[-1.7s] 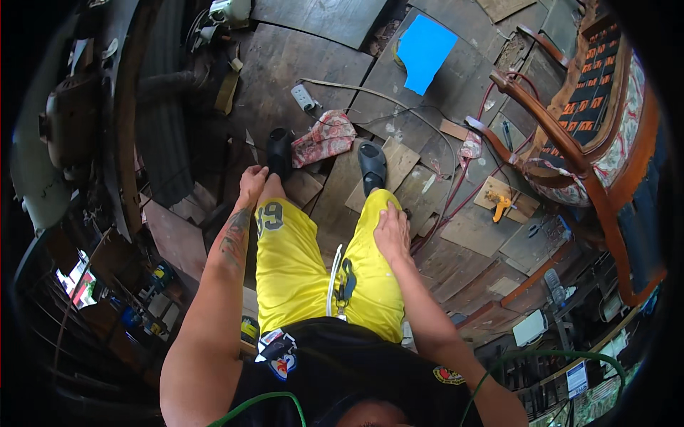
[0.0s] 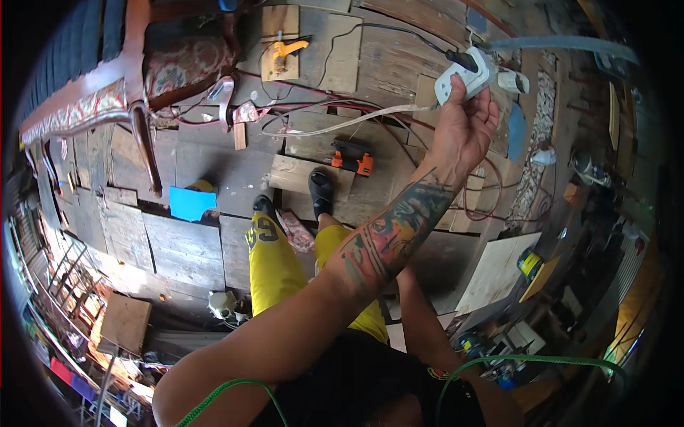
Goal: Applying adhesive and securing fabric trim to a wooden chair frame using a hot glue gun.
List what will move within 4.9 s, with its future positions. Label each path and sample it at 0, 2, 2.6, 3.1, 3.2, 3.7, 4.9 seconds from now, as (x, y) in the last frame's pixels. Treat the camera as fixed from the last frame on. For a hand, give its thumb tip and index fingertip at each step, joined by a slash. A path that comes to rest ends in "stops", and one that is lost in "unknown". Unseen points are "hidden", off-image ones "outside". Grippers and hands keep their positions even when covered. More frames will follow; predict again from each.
white power strip: (463, 77) hidden (385, 48) stops
orange and black staple gun: (352, 158) (352, 158) (375, 170) (417, 173) (424, 165) (402, 105) outside
left hand: (440, 72)/(457, 76) (246, 209)/(241, 211) (245, 207)/(239, 207) (240, 185)/(241, 178) (237, 167)/(238, 157) (312, 107)/(306, 92) (366, 80)/(350, 72)
right hand: (433, 130)/(446, 117) (384, 160)/(382, 168) (359, 173)/(360, 186) (416, 183)/(414, 196) (426, 180)/(422, 193) (402, 118)/(413, 130) (354, 41)/(359, 43)

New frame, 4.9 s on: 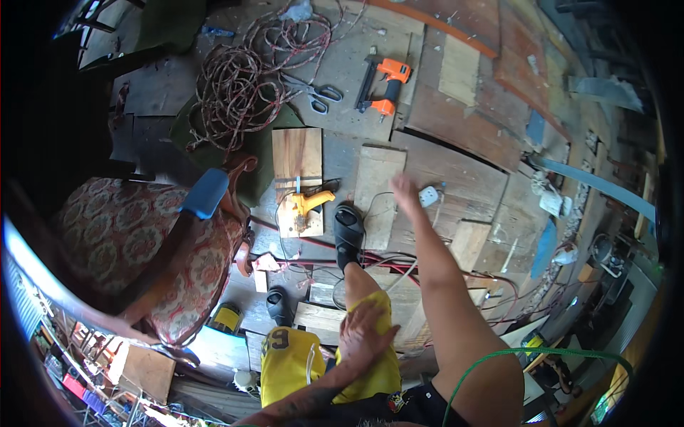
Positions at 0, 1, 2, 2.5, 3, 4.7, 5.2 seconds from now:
green and yellow can topped with a blue pad: (221, 334) (221, 334) (225, 327) (244, 338) (284, 335) (276, 344) (281, 342)
left hand: (397, 327)/(381, 307) (252, 367)/(248, 362) (228, 328)/(208, 316) (252, 348)/(234, 334) (282, 339)/(269, 323) (272, 349)/(263, 339) (276, 347)/(268, 336)
right hand: (389, 182)/(395, 180) (357, 382)/(359, 373) (229, 327)/(229, 314) (259, 343)/(251, 326) (292, 336)/(294, 318) (283, 353)/(285, 330) (290, 351)/(296, 326)

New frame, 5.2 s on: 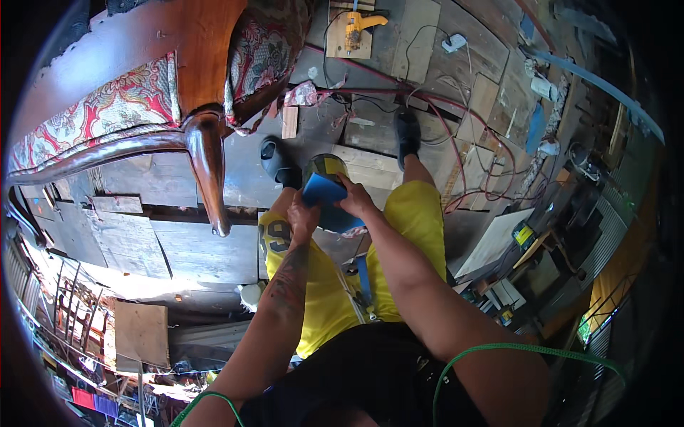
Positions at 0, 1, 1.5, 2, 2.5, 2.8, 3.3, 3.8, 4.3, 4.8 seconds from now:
green and yellow can topped with a blue pad: (326, 191) (365, 186) (364, 186) (356, 189) hidden hidden hidden hidden hidden hidden
wooden board with a yellow glue gun: (351, 29) (351, 29) (351, 29) (351, 29) (351, 29) (351, 29) (351, 29) (351, 29) (356, 12) (370, 11)
left hand: (321, 199)/(304, 191) (348, 200)/(341, 199) (347, 208)/(341, 199) (349, 199)/(330, 188) (327, 141)/(316, 129) (315, 114)/(300, 108) (278, 215)/(270, 211) (272, 221)/(264, 218) (269, 210)/(261, 207) (271, 207)/(264, 208)
right hand: (335, 204)/(338, 170) (372, 184)/(362, 167) (388, 176)/(386, 174) (358, 176)/(353, 174) (316, 133)/(309, 127) (329, 70)/(326, 52) (431, 61)/(428, 55) (357, 54)/(354, 58) (349, 52)/(347, 51) (369, 55)/(368, 45)

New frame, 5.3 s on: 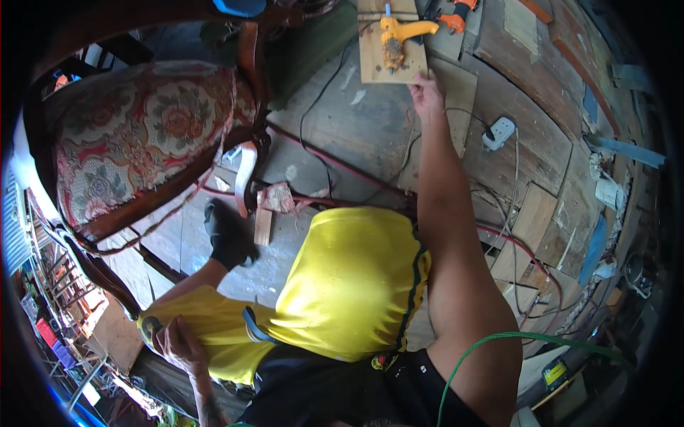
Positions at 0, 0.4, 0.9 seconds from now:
wooden board with a yellow glue gun: (391, 34) (392, 60) (392, 60)
right hand: (415, 71)/(418, 63) (376, 201)/(371, 193) (443, 199)/(442, 192)

